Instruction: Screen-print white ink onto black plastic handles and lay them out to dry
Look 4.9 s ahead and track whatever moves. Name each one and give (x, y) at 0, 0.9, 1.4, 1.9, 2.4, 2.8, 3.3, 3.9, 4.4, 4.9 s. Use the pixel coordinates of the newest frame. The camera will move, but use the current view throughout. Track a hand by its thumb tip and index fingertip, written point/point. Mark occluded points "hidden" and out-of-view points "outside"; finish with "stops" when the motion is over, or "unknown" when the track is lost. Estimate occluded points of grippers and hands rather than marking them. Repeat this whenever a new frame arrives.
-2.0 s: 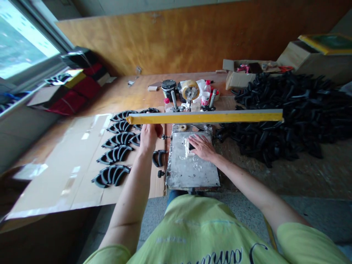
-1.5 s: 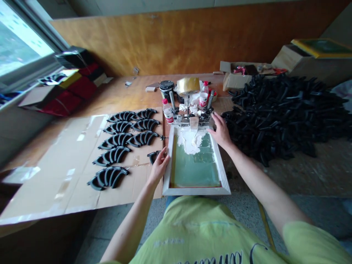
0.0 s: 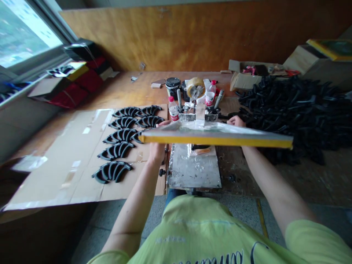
aluminium screen-printing frame with green mesh: hidden (204, 117) (208, 115) (200, 158) (198, 158) (199, 158) (202, 158) (216, 121) stops
small wooden squeegee: (200, 110) (200, 110) (200, 110) (200, 110) (198, 135) (196, 143) (201, 106) stops
black plastic handle: (200, 147) hidden hidden (148, 159) stops
black plastic handle: hidden (244, 151) (195, 146) hidden hidden hidden hidden (190, 150) (143, 170) (143, 168)
black plastic handle: hidden hidden hidden hidden hidden hidden hidden hidden (241, 138) (209, 142)
right hand: (224, 121)/(224, 121) (249, 155)/(246, 153) (198, 149)/(195, 146) (226, 139)/(223, 137) (198, 138)/(197, 138) (198, 147)/(197, 149) (206, 118)/(206, 106) (197, 156)/(196, 155) (240, 140)/(237, 140) (210, 142)/(205, 142)

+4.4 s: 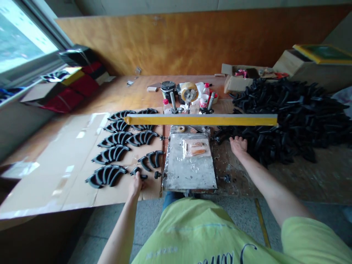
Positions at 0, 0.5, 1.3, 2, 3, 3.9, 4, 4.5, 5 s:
aluminium screen-printing frame with green mesh: (201, 120) (201, 120) (193, 161) (191, 159) (205, 120) (192, 121) stops
small wooden squeegee: (194, 108) (194, 108) (194, 108) (191, 150) (195, 111) stops
black plastic handle: (139, 173) (139, 171) (138, 166) (138, 166) (138, 166) (138, 166) (138, 166) (138, 166) (138, 159)
black plastic handle: (235, 138) (204, 142) hidden hidden (195, 147) (136, 177) (135, 177) (136, 172) (136, 163)
right hand: (234, 140)/(232, 140) (204, 143)/(200, 142) (215, 134)/(213, 130) (194, 151)/(192, 152) (208, 137)/(208, 134) (151, 165)/(155, 162) (150, 166)/(154, 162) (154, 164)/(154, 160) (154, 159)/(156, 156)

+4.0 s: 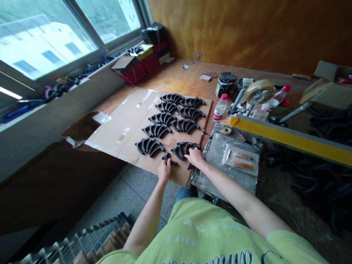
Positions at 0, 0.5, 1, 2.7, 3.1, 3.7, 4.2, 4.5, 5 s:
black plastic handle: (169, 158) (171, 155) (173, 147) (171, 138) stops
black plastic handle: hidden hidden hidden (297, 134) (297, 134) (285, 134) (278, 149) (271, 164) (240, 158)
left hand: (171, 159)/(171, 164) (178, 156)/(176, 157) (180, 149)/(177, 151) (188, 158)/(179, 152) (186, 159)/(176, 153) unknown
right hand: (186, 155)/(189, 153) (189, 154)/(189, 151) (190, 151)/(192, 147) (278, 140)/(279, 139) unknown

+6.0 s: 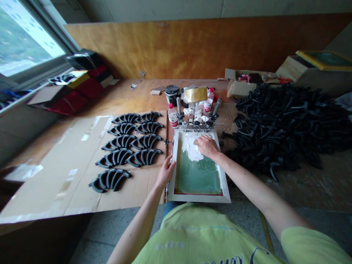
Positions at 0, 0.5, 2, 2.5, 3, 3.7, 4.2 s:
aluminium screen-printing frame with green mesh: (198, 166) (199, 166) (203, 128) (210, 124) (201, 163) (198, 164) (198, 166)
small wooden squeegee: (197, 144) (196, 155) (206, 122) (206, 122) (206, 122) (197, 156) (198, 137)
black plastic handle: hidden hidden (230, 156) (195, 151) hidden hidden hidden
right hand: (201, 145)/(198, 145) (199, 155)/(197, 156) (228, 158)/(230, 155) (199, 155)/(197, 153) unknown

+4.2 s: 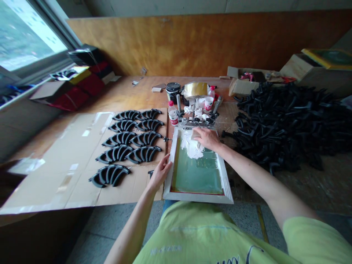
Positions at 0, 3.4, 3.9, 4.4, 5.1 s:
aluminium screen-printing frame with green mesh: (197, 164) (216, 127) stops
small wooden squeegee: (196, 134) (199, 116) stops
white wiping tissue: hidden (216, 116) (223, 148) (176, 174) (182, 183)
right hand: (195, 140)/(193, 133) (214, 113)/(215, 116) (222, 145)/(222, 148) (182, 177)/(174, 169) (189, 185)/(180, 175)

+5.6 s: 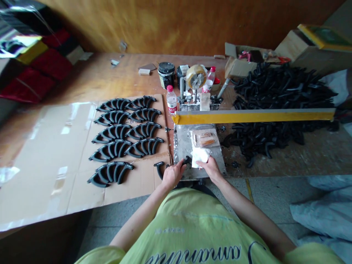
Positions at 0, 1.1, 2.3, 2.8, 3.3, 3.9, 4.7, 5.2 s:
aluminium screen-printing frame with green mesh: (250, 117) (250, 117) (250, 117) (242, 115) (227, 148) (210, 152) (212, 151) (239, 127)
small wooden squeegee: (205, 102) (205, 102) (205, 102) (205, 102) (205, 102) (206, 119) (208, 141) (213, 103)
black plastic handle: (186, 161) (234, 139) hidden hidden hidden hidden hidden hidden
black plastic handle: hidden (229, 119) (205, 137) (201, 137) hidden hidden hidden hidden
white wiping tissue: (200, 156) (224, 97) stops
left hand: (184, 166)/(182, 160) (237, 140)/(231, 140) (198, 153)/(197, 152) (173, 125)/(175, 122) (178, 135)/(181, 135) (183, 148)/(178, 142) (183, 148)/(179, 143) (172, 119)/(179, 119)
right hand: (195, 161)/(197, 158) (234, 122)/(231, 119) (210, 139)/(206, 137) (207, 140)/(201, 138) unknown

